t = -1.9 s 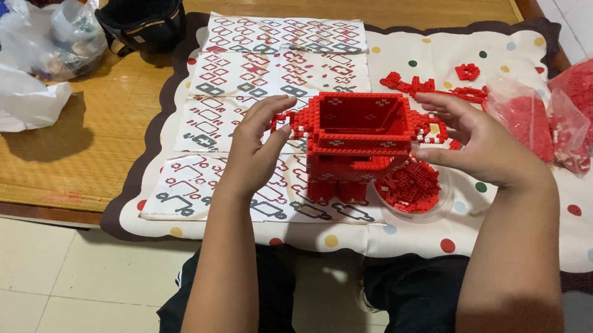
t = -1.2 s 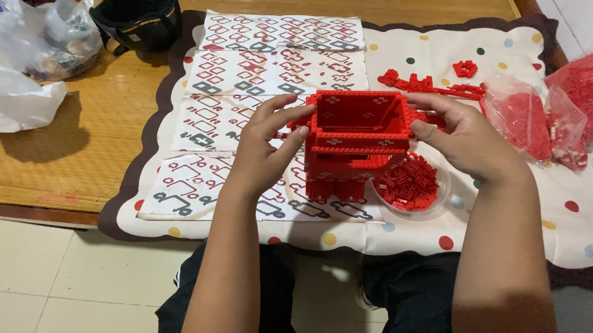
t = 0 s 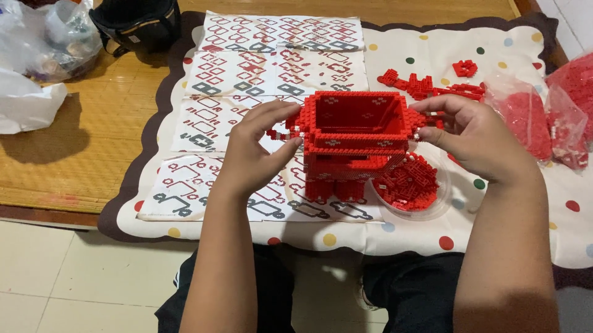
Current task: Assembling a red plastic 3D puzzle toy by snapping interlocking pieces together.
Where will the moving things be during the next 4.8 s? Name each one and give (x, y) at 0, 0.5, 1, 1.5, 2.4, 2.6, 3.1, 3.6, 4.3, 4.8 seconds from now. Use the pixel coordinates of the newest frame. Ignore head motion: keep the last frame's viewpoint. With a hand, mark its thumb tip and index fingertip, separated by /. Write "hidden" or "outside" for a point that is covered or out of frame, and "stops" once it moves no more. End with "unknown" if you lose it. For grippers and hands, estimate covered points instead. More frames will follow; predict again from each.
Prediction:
red brick box-shaped model with handles and feet: (350, 159) (350, 159) (350, 159) (350, 159) (350, 159) (350, 159) (350, 159) (349, 137) (304, 111) (244, 100)
red rectangular brick frame with white flowers: (358, 117) (358, 117) (358, 117) (362, 117) hidden hidden (461, 93) (453, 97) (465, 99) (443, 96)
left hand: (299, 139)/(300, 107) (277, 109)/(271, 96) (277, 108)/(287, 109) (180, 111)/(201, 108) (134, 134)/(142, 130) (136, 126)/(150, 123) (287, 190)/(274, 133) (323, 176)/(308, 117) (290, 143)/(266, 109) (239, 116)/(181, 99)
right hand: (417, 133)/(411, 111) (429, 114)/(424, 97) (417, 137)/(425, 76) (374, 147)/(388, 85) (446, 101)/(459, 73) (471, 101)/(467, 84) (460, 83)/(434, 87) (478, 107)/(434, 98) (490, 109)/(445, 95) (467, 109)/(418, 108)

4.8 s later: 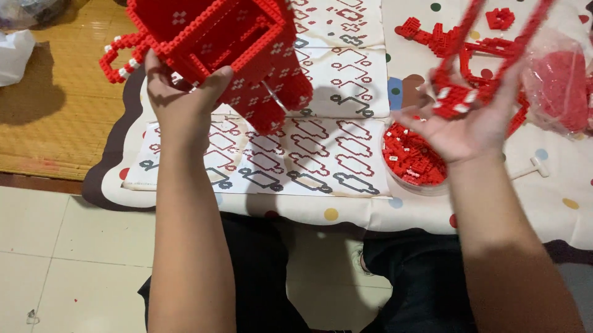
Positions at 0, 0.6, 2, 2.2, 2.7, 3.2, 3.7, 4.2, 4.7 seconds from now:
red brick box-shaped model with handles and feet: (227, 51) (224, 55) (185, 54) (189, 53) (186, 55) (190, 56) (199, 60) stops
red rectangular brick frame with white flowers: (482, 51) (433, 61) (376, 117) (377, 123) (383, 125) (401, 130) (363, 131) (281, 76) (247, 66)
clear round tub of small red bricks: (417, 159) (417, 159) (417, 159) (417, 159) (417, 159) (417, 159) (417, 159) (441, 141) (443, 141)
left hand: (224, 73)/(152, 49) (231, 76)/(184, 53) (215, 83)/(159, 76) (213, 83)/(159, 75) (209, 85)/(155, 76) (208, 87)/(134, 100) (329, 117)/(319, 114) (272, 82)/(246, 69) (237, 74)/(212, 66)
right hand: (517, 68)/(446, 66) (458, 76)/(412, 95) (393, 159)/(406, 98) (398, 158)/(406, 102) (405, 143)/(408, 114) (407, 168)/(436, 104) (370, 173)/(396, 104) (404, 157)/(405, 145) (403, 164)/(411, 160)

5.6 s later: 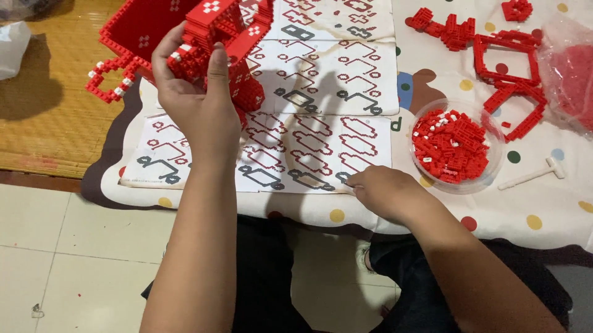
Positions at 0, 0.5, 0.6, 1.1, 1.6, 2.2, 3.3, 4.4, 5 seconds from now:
red rectangular brick frame with white flowers: (222, 28) (213, 28) (207, 30) (192, 29) (182, 25) (202, 15) (203, 28) (248, 44) (264, 52)
left hand: (218, 48)/(184, 31) (210, 46)/(173, 29) (204, 45)/(163, 31) (186, 43)/(145, 33) (174, 45)/(130, 34) (190, 45)/(148, 31) (189, 45)/(156, 32) (232, 52)/(205, 35) (245, 57)/(222, 39)
right hand: (356, 188)/(346, 185) (360, 191)/(347, 194) (357, 188)/(344, 166) (341, 182)/(331, 153) (339, 182)/(332, 152) (319, 168)/(306, 113) (338, 147)/(338, 143) (355, 192)/(346, 173) (346, 189)/(343, 170)

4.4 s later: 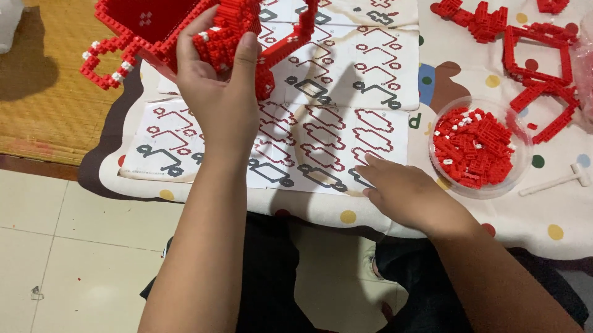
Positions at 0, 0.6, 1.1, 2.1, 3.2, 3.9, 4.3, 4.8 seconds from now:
red rectangular brick frame with white flowers: (269, 26) (285, 37) (341, 75) (363, 110) (350, 68) (328, 29) (329, 29) (324, 26)
left hand: (250, 35)/(219, 13) (263, 42)/(238, 19) (289, 60)/(288, 53) (316, 87)/(317, 100) (289, 58)/(290, 51) (269, 45)/(264, 25) (271, 47)/(265, 27) (267, 45)/(261, 24)
right hand: (370, 192)/(360, 171) (360, 188)/(357, 168) (404, 137)/(383, 111) (416, 98)/(411, 113) (416, 111)/(392, 112) (366, 224)/(343, 188) (362, 210)/(347, 188) (364, 186)/(339, 168)

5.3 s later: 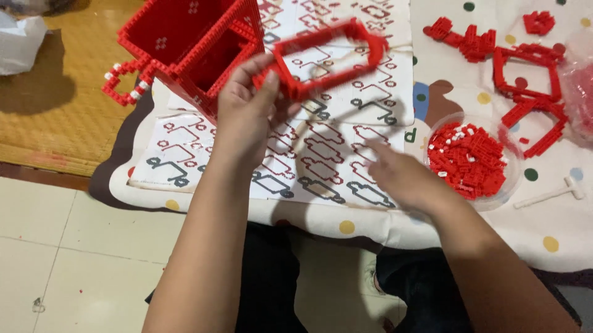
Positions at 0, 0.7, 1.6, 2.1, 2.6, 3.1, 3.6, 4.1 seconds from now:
red brick box-shaped model with handles and feet: (195, 48) (195, 48) (205, 52) (199, 52) (230, 70) (230, 71) (232, 72) (240, 60)
red rectangular brick frame with white flowers: (324, 59) (362, 114) (447, 46) (393, 97) (373, 130) (373, 131) (391, 135) (408, 119)
left hand: (272, 80)/(276, 63) (306, 100)/(297, 100) (221, 90)/(135, 72) (220, 81)/(131, 67) (245, 86)/(157, 70) (245, 85)/(163, 65) (245, 84)/(158, 70) (252, 95)/(194, 50)
right hand: (369, 162)/(364, 143) (428, 108)/(413, 129) (508, 87)/(478, 99) (466, 97)/(450, 116) (428, 110)/(420, 123) (426, 113)/(421, 122) (447, 110)/(444, 120) (484, 91)/(477, 108)

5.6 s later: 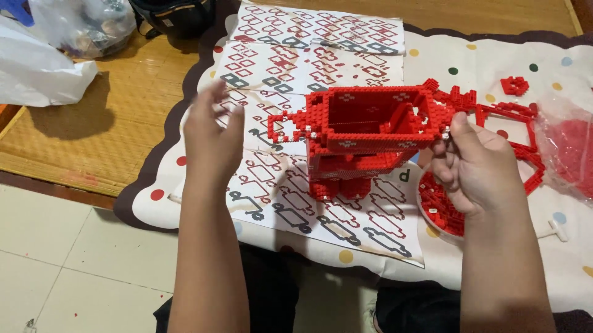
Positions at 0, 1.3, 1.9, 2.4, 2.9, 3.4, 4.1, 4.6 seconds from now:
red rectangular brick frame with white flowers: (375, 116) (367, 116) (369, 112) (368, 111) (366, 111) stops
left hand: (237, 107)/(223, 82) (279, 125)/(271, 95) (302, 126)/(299, 108) (301, 121)/(297, 105) (286, 112)/(296, 107) (287, 114)/(295, 107) (304, 137)/(301, 107) (303, 139)/(299, 112)
right hand: (456, 114)/(450, 139) (448, 129)/(453, 101) (445, 117)/(438, 124) (441, 117)/(430, 123) (440, 118)/(430, 116) (437, 116)/(457, 91) (427, 121)/(435, 95) (424, 122)/(431, 95)

